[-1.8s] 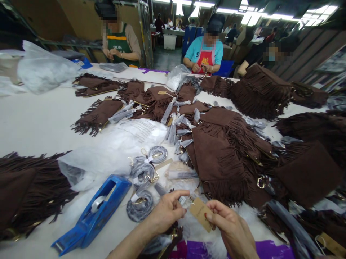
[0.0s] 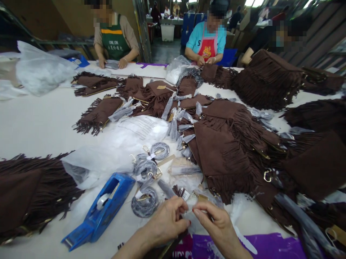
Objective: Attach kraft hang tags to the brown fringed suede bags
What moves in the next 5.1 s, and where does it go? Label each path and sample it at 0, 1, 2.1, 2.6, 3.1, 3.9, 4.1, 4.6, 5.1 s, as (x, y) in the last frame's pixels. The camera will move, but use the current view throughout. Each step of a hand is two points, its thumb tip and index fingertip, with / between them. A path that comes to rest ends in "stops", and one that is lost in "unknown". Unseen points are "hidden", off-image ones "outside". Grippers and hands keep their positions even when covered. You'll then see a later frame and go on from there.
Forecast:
kraft hang tag with string: (203, 204) (200, 233) (202, 236) hidden hidden hidden hidden (195, 233) (194, 232)
brown fringed suede bag: (165, 250) (167, 252) (166, 252) (165, 252) (161, 255) (149, 248) (147, 249) (152, 250) (153, 249)
left hand: (185, 223)/(187, 217) (189, 223)/(190, 222) (188, 221)/(187, 217) (184, 227)/(186, 224) (184, 228)/(187, 225) (182, 225)/(189, 228) (182, 224)/(188, 227) (181, 223)/(186, 221) (179, 223)/(186, 224)
right hand: (195, 212)/(193, 216) (201, 231)/(200, 239) (197, 232)/(193, 235) (193, 229)/(188, 230) (190, 224)/(192, 236) (191, 226)/(194, 238) (191, 226)/(192, 235) (198, 222)/(194, 231) (197, 224)/(196, 233)

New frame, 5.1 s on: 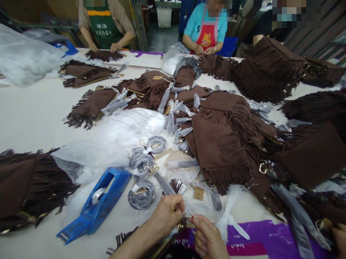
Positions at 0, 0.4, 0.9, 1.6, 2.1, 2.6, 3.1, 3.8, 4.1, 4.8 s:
kraft hang tag with string: (190, 222) hidden hidden hidden hidden hidden hidden hidden hidden (190, 215)
brown fringed suede bag: (146, 245) (146, 245) (160, 248) (139, 241) (136, 242) (134, 243) (145, 243) (135, 242) stops
left hand: (175, 215)/(182, 215) (175, 213)/(185, 218) (175, 213)/(182, 219) (174, 213)/(178, 219) (176, 213)/(183, 221) (176, 214)/(182, 220) (178, 216)/(178, 222) (178, 222)/(184, 230) (176, 223)/(183, 230) (174, 226)/(182, 229)
right hand: (193, 215)/(192, 223) (189, 216)/(190, 228) (187, 216)/(186, 229) (187, 219)/(185, 224) (183, 217)/(182, 222) (183, 215)/(182, 221) (182, 218)/(181, 224) (190, 216)/(187, 228) (190, 218)/(187, 228) (188, 228)/(181, 231)

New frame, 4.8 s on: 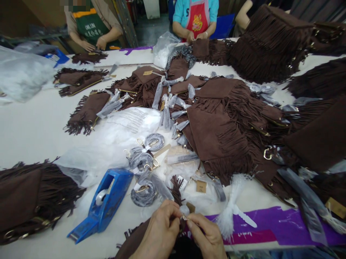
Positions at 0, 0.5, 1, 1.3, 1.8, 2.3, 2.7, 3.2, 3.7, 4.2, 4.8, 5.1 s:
right hand: (188, 222)/(182, 225) (192, 223)/(184, 225) (194, 217)/(190, 224) (194, 220)/(189, 225) (191, 216)/(189, 225) (190, 214)/(189, 225) (190, 217)/(189, 228) (190, 221)/(185, 221) (191, 222)/(186, 223) (189, 218)/(186, 224) (190, 225)/(181, 222) (189, 224)/(181, 223)

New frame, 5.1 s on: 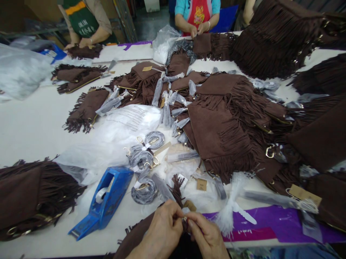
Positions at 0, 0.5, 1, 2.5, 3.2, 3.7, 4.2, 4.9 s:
kraft hang tag with string: (190, 206) (191, 207) (191, 208) hidden hidden hidden (194, 228) (182, 229)
brown fringed suede bag: (137, 237) (150, 242) (155, 247) (150, 248) (144, 243) (151, 245) (154, 246) (141, 235)
left hand: (176, 221)/(184, 224) (178, 221)/(181, 222) (180, 224)/(180, 224) (170, 210)/(171, 210) (181, 213)/(181, 213) (174, 210)/(175, 209) (173, 203)/(168, 206) (177, 241)/(180, 243)
right hand: (189, 222)/(182, 221) (189, 222)/(181, 225) (187, 224)/(180, 227) (183, 218)/(179, 223) (183, 212)/(183, 221) (198, 215)/(188, 204) (196, 241)/(189, 232) (181, 224)/(178, 228)

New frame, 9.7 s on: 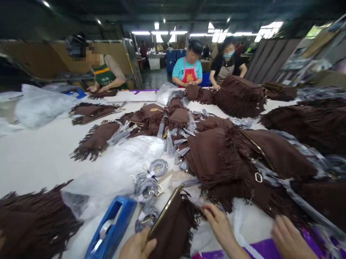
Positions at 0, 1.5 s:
right hand: (205, 210)/(201, 209) (203, 212)/(195, 213)

